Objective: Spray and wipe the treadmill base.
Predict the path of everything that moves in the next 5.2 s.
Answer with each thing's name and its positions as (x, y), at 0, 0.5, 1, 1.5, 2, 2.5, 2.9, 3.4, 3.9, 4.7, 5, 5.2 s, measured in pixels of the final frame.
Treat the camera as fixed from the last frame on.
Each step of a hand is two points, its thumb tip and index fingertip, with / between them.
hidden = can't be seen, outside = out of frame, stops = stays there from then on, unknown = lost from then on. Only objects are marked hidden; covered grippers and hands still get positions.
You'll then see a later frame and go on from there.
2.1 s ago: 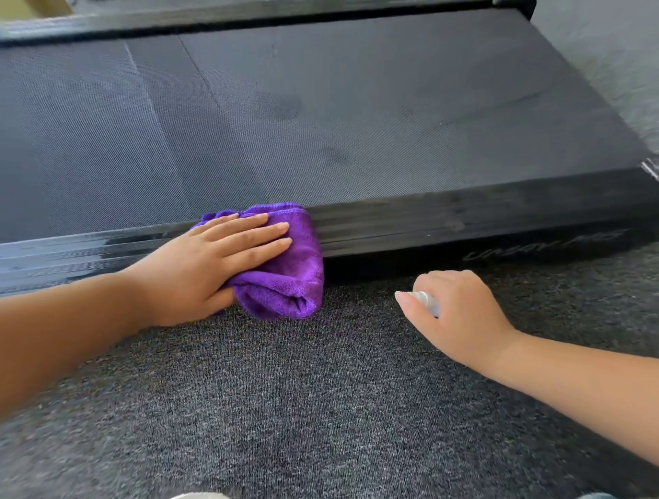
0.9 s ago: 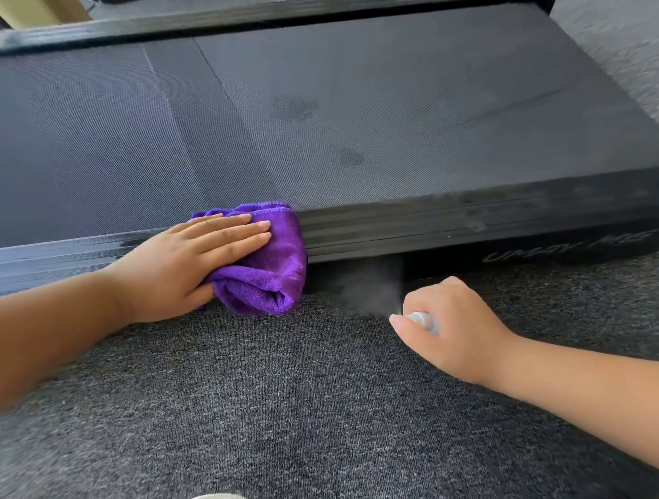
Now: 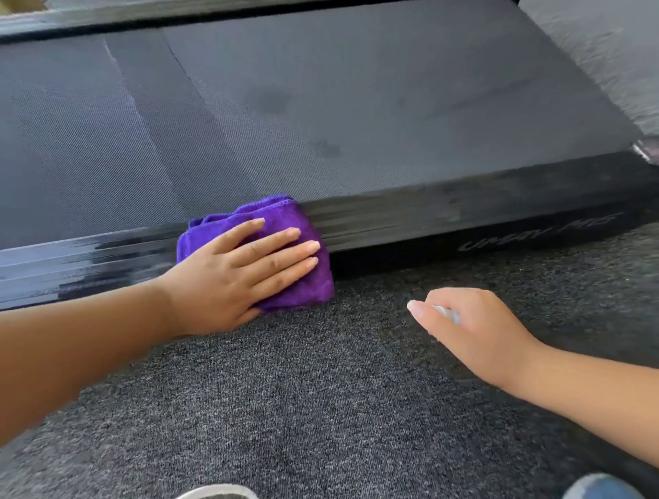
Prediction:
purple cleaning cloth: (263, 252) (395, 241) (377, 254) (280, 272) (151, 295) (185, 291) (308, 270) (373, 254) (255, 273) (95, 310) (60, 323) (51, 309)
small white and blue spray bottle: (448, 316) (500, 348) (506, 350) (411, 346) (355, 344) (396, 345) (448, 347) (464, 373) (388, 344) (129, 404) (86, 425) (73, 439)
left hand: (262, 296)/(305, 248) (386, 290)/(435, 269) (363, 292)/(412, 278) (272, 308)/(322, 289) (146, 324)/(204, 311) (189, 329)/(238, 314) (309, 310)/(355, 287) (371, 295)/(416, 274) (248, 317)/(297, 297) (90, 340)/(146, 325) (69, 361)/(101, 318) (83, 350)/(37, 284)
right hand: (417, 303)/(452, 330) (462, 278)/(473, 331) (467, 281)/(475, 335) (371, 290)/(392, 341) (307, 293)/(339, 337) (346, 291)/(376, 338) (408, 290)/(422, 340) (422, 317)/(434, 369) (339, 296)/(375, 341) (87, 336)/(133, 392) (53, 345)/(83, 410) (69, 335)/(61, 415)

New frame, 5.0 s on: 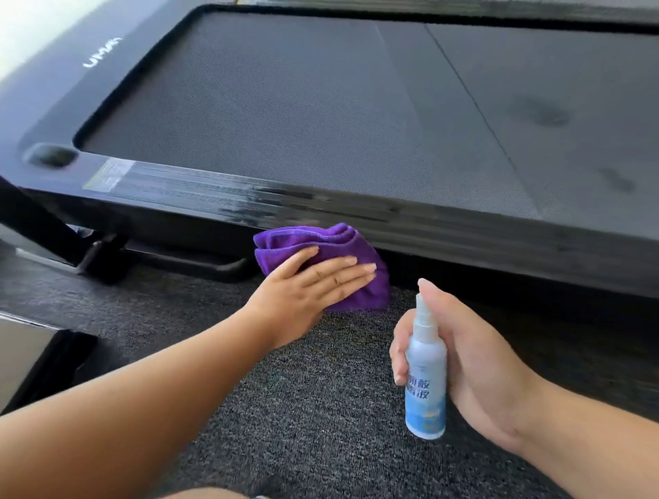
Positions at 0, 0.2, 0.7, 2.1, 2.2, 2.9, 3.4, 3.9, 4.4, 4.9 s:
purple cleaning cloth: (326, 261) (349, 249) (273, 263) (338, 284) (322, 282) (261, 313) (244, 319) (182, 282) (122, 246) (82, 225)
small white and blue spray bottle: (425, 374) (411, 381) (412, 371) (356, 361) (343, 352) (264, 276) (246, 273) (227, 269) (208, 266) (187, 276)
left hand: (316, 296)/(366, 271) (352, 294)/(354, 225) (257, 247)/(269, 243) (315, 262)/(322, 265) (299, 262)/(304, 264) (242, 301)/(258, 297) (243, 299)/(255, 296) (212, 285)/(205, 299) (127, 237)/(126, 234) (99, 207)/(76, 214)
right hand: (413, 288)/(403, 355) (414, 283)/(399, 352) (411, 279)/(399, 345) (354, 278)/(345, 336) (346, 271)/(333, 327) (243, 260)/(278, 288) (206, 280)/(243, 308) (132, 277)/(185, 301) (162, 248)/(216, 287) (153, 231)/(208, 273)

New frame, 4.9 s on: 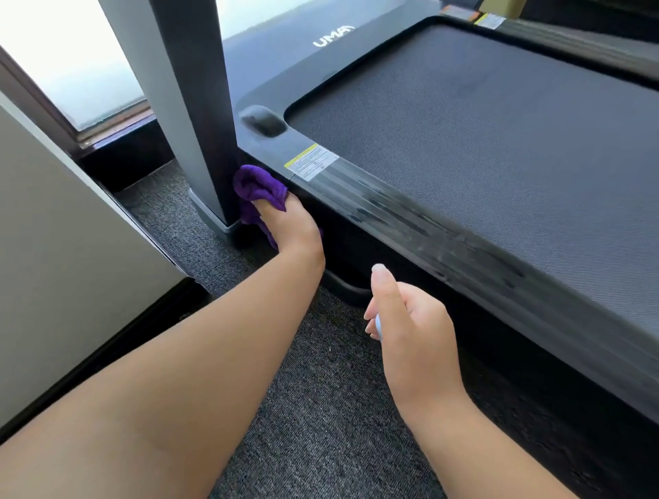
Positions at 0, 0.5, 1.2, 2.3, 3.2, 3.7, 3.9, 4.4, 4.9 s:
purple cleaning cloth: (261, 198) (302, 225) (434, 302) (321, 241) (579, 426) outside outside outside hidden
small white and blue spray bottle: (379, 325) (430, 357) (618, 492) (526, 415) outside hidden hidden hidden hidden
left hand: (285, 189)/(258, 184) (336, 218)/(310, 202) (482, 333)/(443, 280) (346, 234)/(312, 229) (552, 378)/(570, 371) outside outside outside unknown
right hand: (379, 267)/(388, 322) (436, 268)/(409, 327) (645, 379)/(569, 437) (539, 333)/(496, 387) outside unknown

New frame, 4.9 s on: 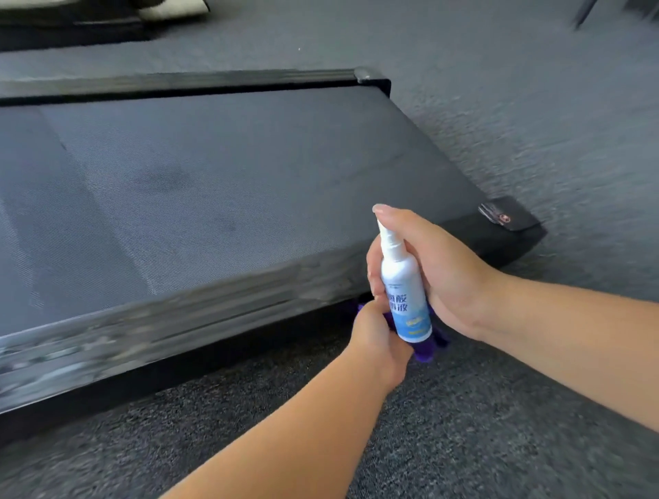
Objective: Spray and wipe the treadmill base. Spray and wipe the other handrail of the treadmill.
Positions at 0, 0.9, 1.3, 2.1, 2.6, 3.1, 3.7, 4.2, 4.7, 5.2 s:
purple cleaning cloth: (420, 345) (301, 317) (224, 236) (341, 256) (428, 233) (471, 220) (434, 244) (444, 238) (548, 189) outside
small white and blue spray bottle: (405, 286) (390, 215) (393, 229) (497, 243) (587, 248) (623, 253) (561, 244) (617, 297) outside outside
left hand: (394, 298)/(411, 292) (281, 291)/(283, 309) (242, 277)/(237, 287) (375, 284)/(359, 240) (458, 258)/(443, 218) (498, 244)/(491, 207) (417, 280)/(443, 252) (420, 259)/(444, 239) (525, 206)/(570, 187) outside
right hand: (373, 217)/(382, 280) (382, 121)/(378, 191) (378, 145)/(377, 214) (484, 173)/(483, 227) (578, 183)/(567, 233) (624, 192)/(610, 236) (588, 181)/(562, 222) outside/(592, 282) outside outside

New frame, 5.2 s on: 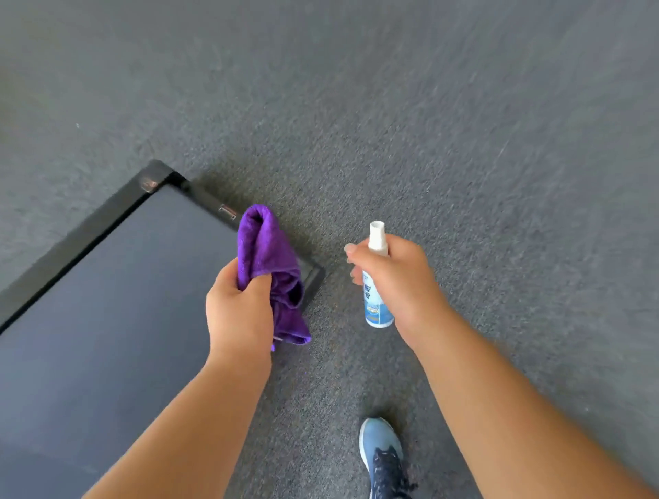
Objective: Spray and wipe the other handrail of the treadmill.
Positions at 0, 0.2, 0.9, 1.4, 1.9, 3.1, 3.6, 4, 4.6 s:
purple cleaning cloth: (273, 272) (297, 196) outside hidden hidden outside outside outside outside
small white and blue spray bottle: (377, 280) (429, 205) hidden hidden hidden outside outside outside outside
left hand: (264, 280)/(274, 268) (278, 200)/(294, 189) outside unknown
right hand: (347, 250)/(353, 262) (387, 169)/(397, 179) unknown

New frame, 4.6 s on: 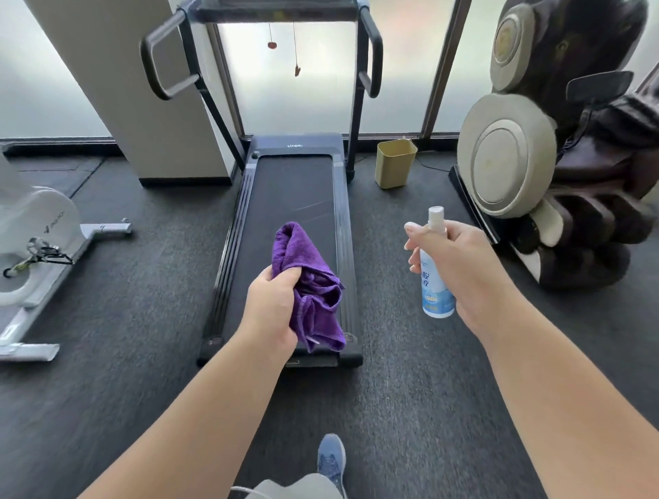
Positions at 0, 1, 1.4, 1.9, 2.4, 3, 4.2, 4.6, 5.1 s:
purple cleaning cloth: (309, 286) (458, 153) (455, 142) (435, 96) (442, 61) (449, 27) (415, 11) (409, 8) (393, 7)
small white and blue spray bottle: (437, 269) (555, 119) (528, 105) (514, 64) (492, 54) (483, 19) outside outside outside
left hand: (300, 270)/(306, 263) (453, 141)/(453, 137) (449, 133)/(449, 129) (429, 85)/(426, 87) (435, 47)/(435, 50) (444, 13)/(442, 18) outside/(410, 4) outside/(402, 2) outside/(388, 2)
right hand: (408, 225)/(410, 248) (531, 96)/(539, 108) (507, 84)/(511, 98) (495, 47)/(499, 60) (478, 38)/(478, 52) (471, 2)/(468, 12) outside outside outside

